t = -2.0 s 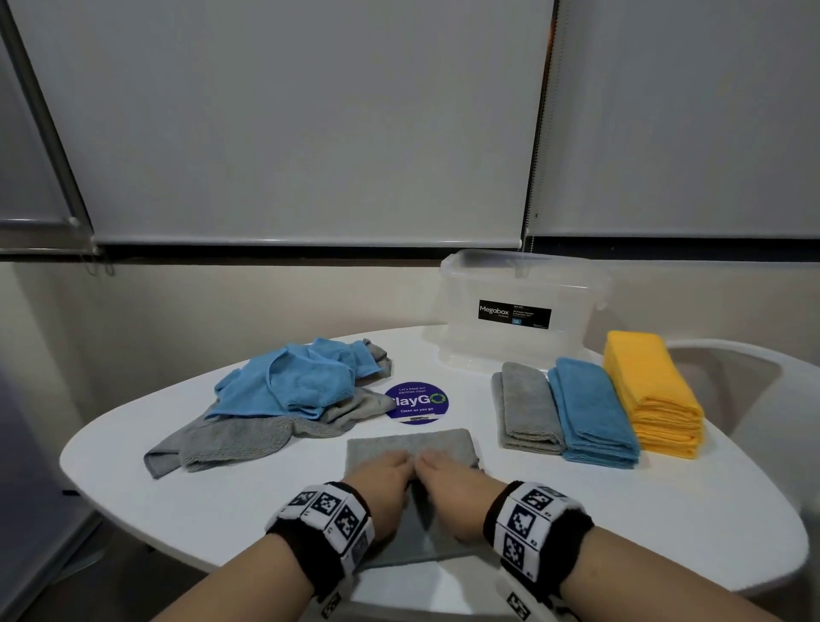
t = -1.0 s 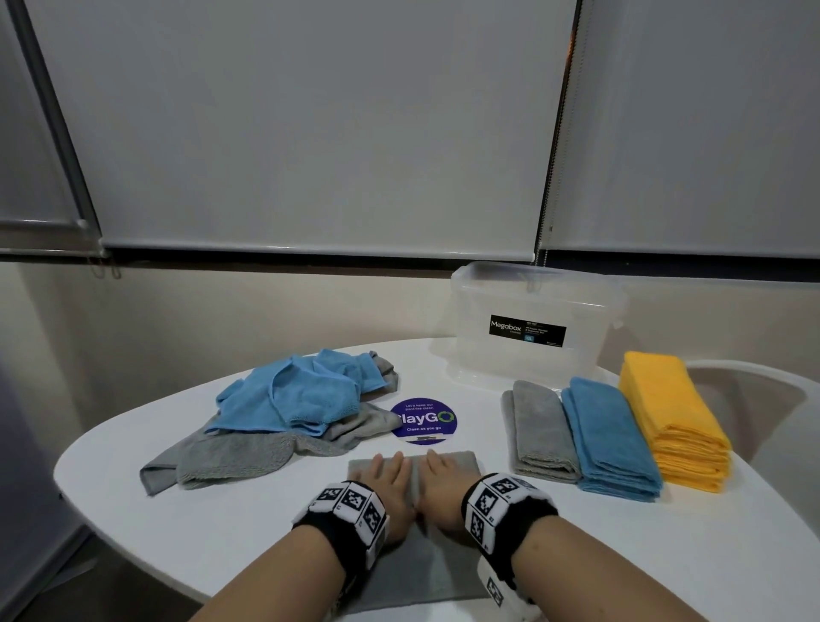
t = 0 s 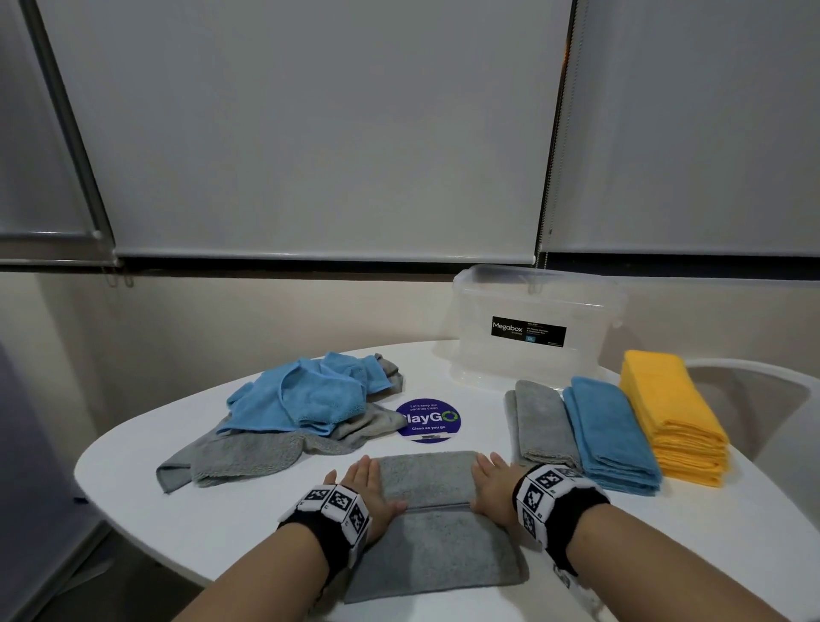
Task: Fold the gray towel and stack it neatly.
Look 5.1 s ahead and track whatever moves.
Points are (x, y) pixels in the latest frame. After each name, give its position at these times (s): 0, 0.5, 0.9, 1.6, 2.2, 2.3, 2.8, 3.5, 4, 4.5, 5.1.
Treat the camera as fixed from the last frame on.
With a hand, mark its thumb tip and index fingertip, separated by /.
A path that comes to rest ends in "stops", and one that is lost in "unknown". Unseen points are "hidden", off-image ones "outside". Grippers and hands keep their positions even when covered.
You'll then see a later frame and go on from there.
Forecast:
gray towel: (432, 519) (426, 518) (426, 519) (433, 509) (433, 507) (434, 508) (433, 512) (446, 513) (443, 516) (462, 521) (555, 371)
left hand: (401, 498)/(371, 456) (439, 605)/(416, 499) (402, 571)/(411, 508) (375, 473)/(368, 491) (372, 476)/(357, 476) (372, 476)/(360, 477) (358, 479)/(361, 486) (430, 479)/(429, 443) (423, 498)/(409, 467) (437, 487)/(433, 484) (545, 384)/(533, 384)
right hand: (473, 497)/(475, 456) (475, 567)/(460, 505) (497, 553)/(469, 534) (478, 484)/(500, 504) (483, 483)/(494, 490) (488, 481)/(498, 488) (491, 481)/(499, 487) (465, 460)/(464, 445) (452, 533)/(474, 475) (500, 527)/(487, 469) (562, 408)/(562, 369)

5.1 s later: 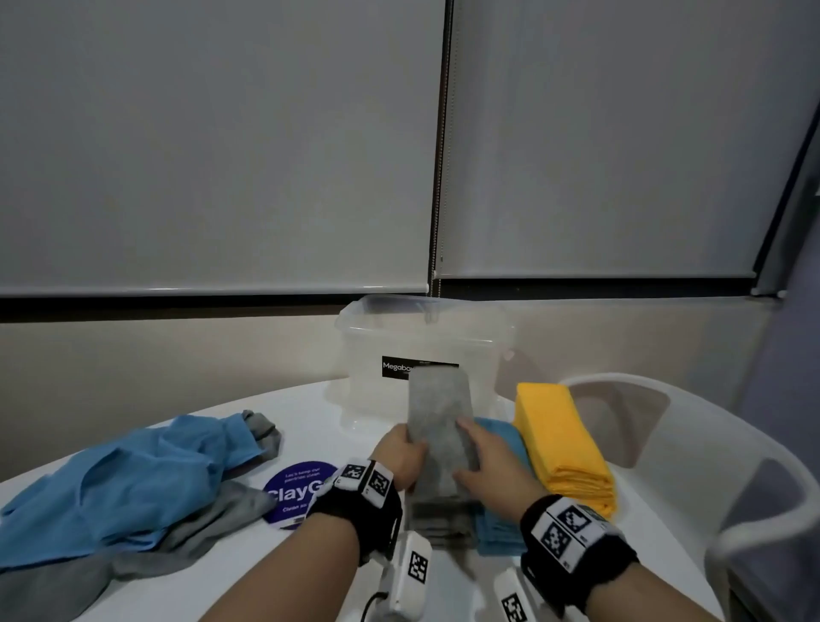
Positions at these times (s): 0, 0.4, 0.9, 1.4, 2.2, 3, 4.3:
gray towel: (439, 431) (439, 462) (445, 465) (429, 468) (420, 485) stops
blue towel: (113, 494) (113, 494) (113, 494) (113, 494) (114, 496) (179, 373) (246, 524)
left hand: (434, 440)/(424, 437) (431, 479)/(421, 474) (428, 478)/(414, 447) (409, 484)/(405, 475) (120, 515)/(109, 487) (65, 298)/(100, 252) outside
right hand: (452, 470)/(452, 419) (455, 493)/(464, 485) (462, 500)/(483, 476) (451, 477)/(454, 462) (179, 518)/(170, 504) (251, 352)/(237, 344) (409, 340)/(409, 351)

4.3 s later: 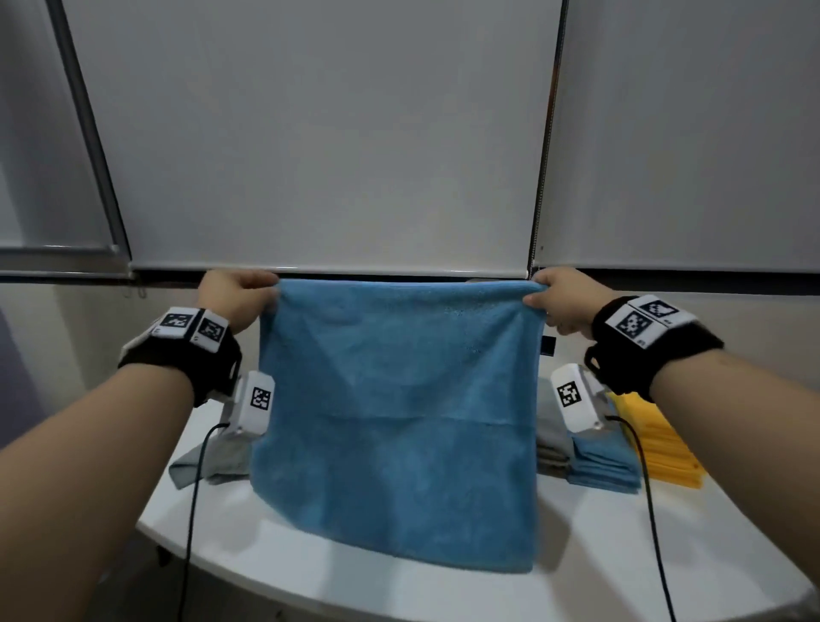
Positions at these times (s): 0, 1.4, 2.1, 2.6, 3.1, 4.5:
blue towel: (400, 421) (405, 502) (394, 499) (392, 487) (388, 452) (386, 450)
left hand: (276, 291)/(273, 274) (301, 433)/(294, 438) (294, 437)/(290, 440) (307, 423)/(301, 425) (280, 406)/(276, 403) (233, 399)/(225, 406)
right hand: (526, 297)/(527, 304) (518, 430)/(519, 434) (483, 433)/(484, 441) (476, 423)/(478, 434) (495, 395)/(498, 396) (546, 396)/(536, 404)

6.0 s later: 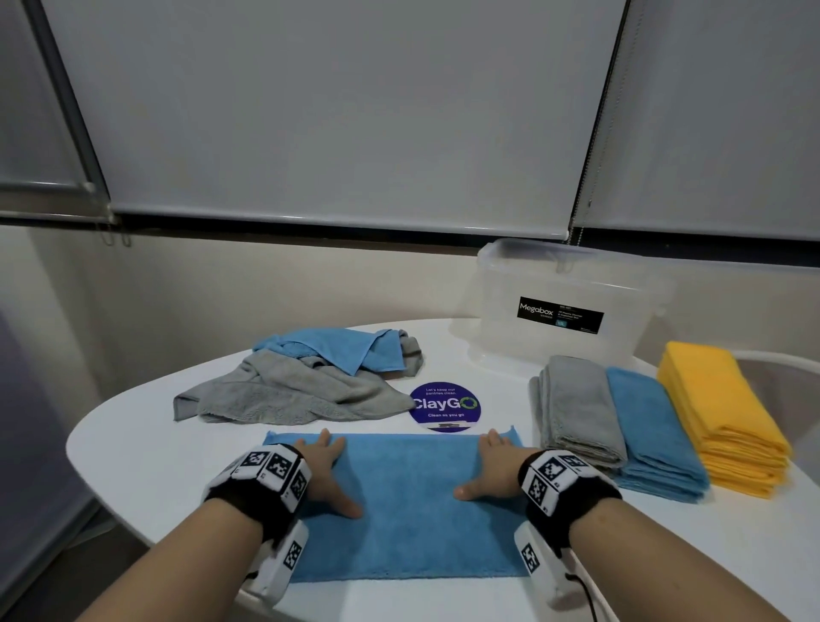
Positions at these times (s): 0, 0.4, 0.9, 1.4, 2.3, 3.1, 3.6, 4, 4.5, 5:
blue towel: (405, 505) (407, 502) (388, 489) (399, 502) (426, 538) (432, 533) (440, 534) (458, 511) (454, 515) (462, 514)
left hand: (362, 510)/(343, 428) (361, 513)/(339, 429) (408, 534)/(405, 483) (302, 523)/(296, 504) (298, 520)/(279, 516) (423, 509)/(406, 483) (446, 533)/(420, 503) (449, 537)/(454, 505) (426, 548)/(423, 544) (450, 563)/(442, 565)
right hand: (451, 489)/(485, 429) (470, 473)/(493, 436) (427, 540)/(428, 480) (535, 512)/(529, 516) (570, 522)/(575, 529) (431, 509)/(451, 431) (462, 481)/(445, 458) (479, 531)/(482, 486) (489, 551)/(477, 552) (488, 605)/(471, 607)

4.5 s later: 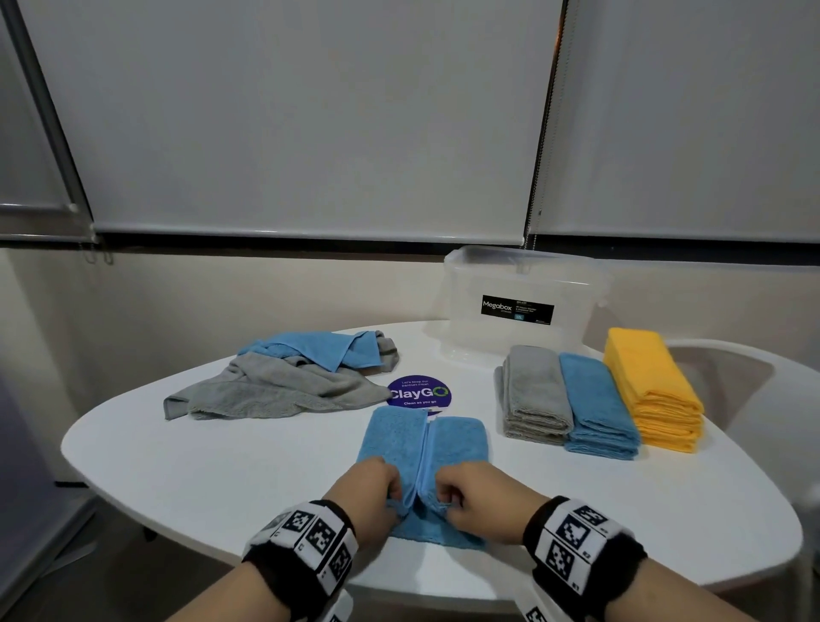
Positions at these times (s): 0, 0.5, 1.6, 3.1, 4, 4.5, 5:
left hand: (402, 506)/(398, 499) (422, 516)/(415, 514) (359, 467)/(357, 464) (428, 522)/(415, 448) (390, 496)/(382, 487) (383, 441)/(373, 464) (358, 434)/(355, 440)
right hand: (455, 502)/(444, 502) (454, 544)/(440, 548) (471, 456)/(476, 454) (419, 530)/(424, 459) (485, 491)/(469, 485) (487, 446)/(499, 454) (486, 440)/(481, 431)

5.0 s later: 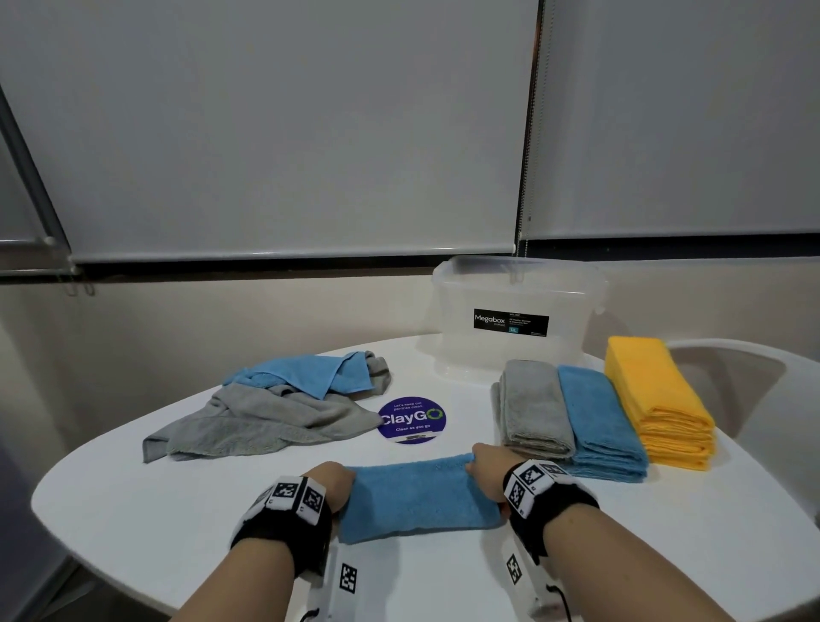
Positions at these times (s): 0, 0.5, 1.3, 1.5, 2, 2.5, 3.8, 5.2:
blue towel: (418, 496) (418, 497) (434, 503) (427, 500) (424, 507) (465, 474) (600, 398) (595, 400)
left hand: (345, 470)/(343, 474) (346, 476)/(338, 473) (393, 451)/(377, 428) (435, 498)/(424, 458) (401, 498)/(400, 474) (456, 470)/(455, 455) (616, 417)/(600, 414) (298, 443)/(296, 428)
right hand: (482, 469)/(478, 457) (478, 474)/(479, 461) (492, 455)/(484, 459) (443, 502)/(440, 471) (441, 513)/(447, 467) (516, 473)/(513, 411) (649, 402)/(648, 400) (383, 437)/(379, 441)

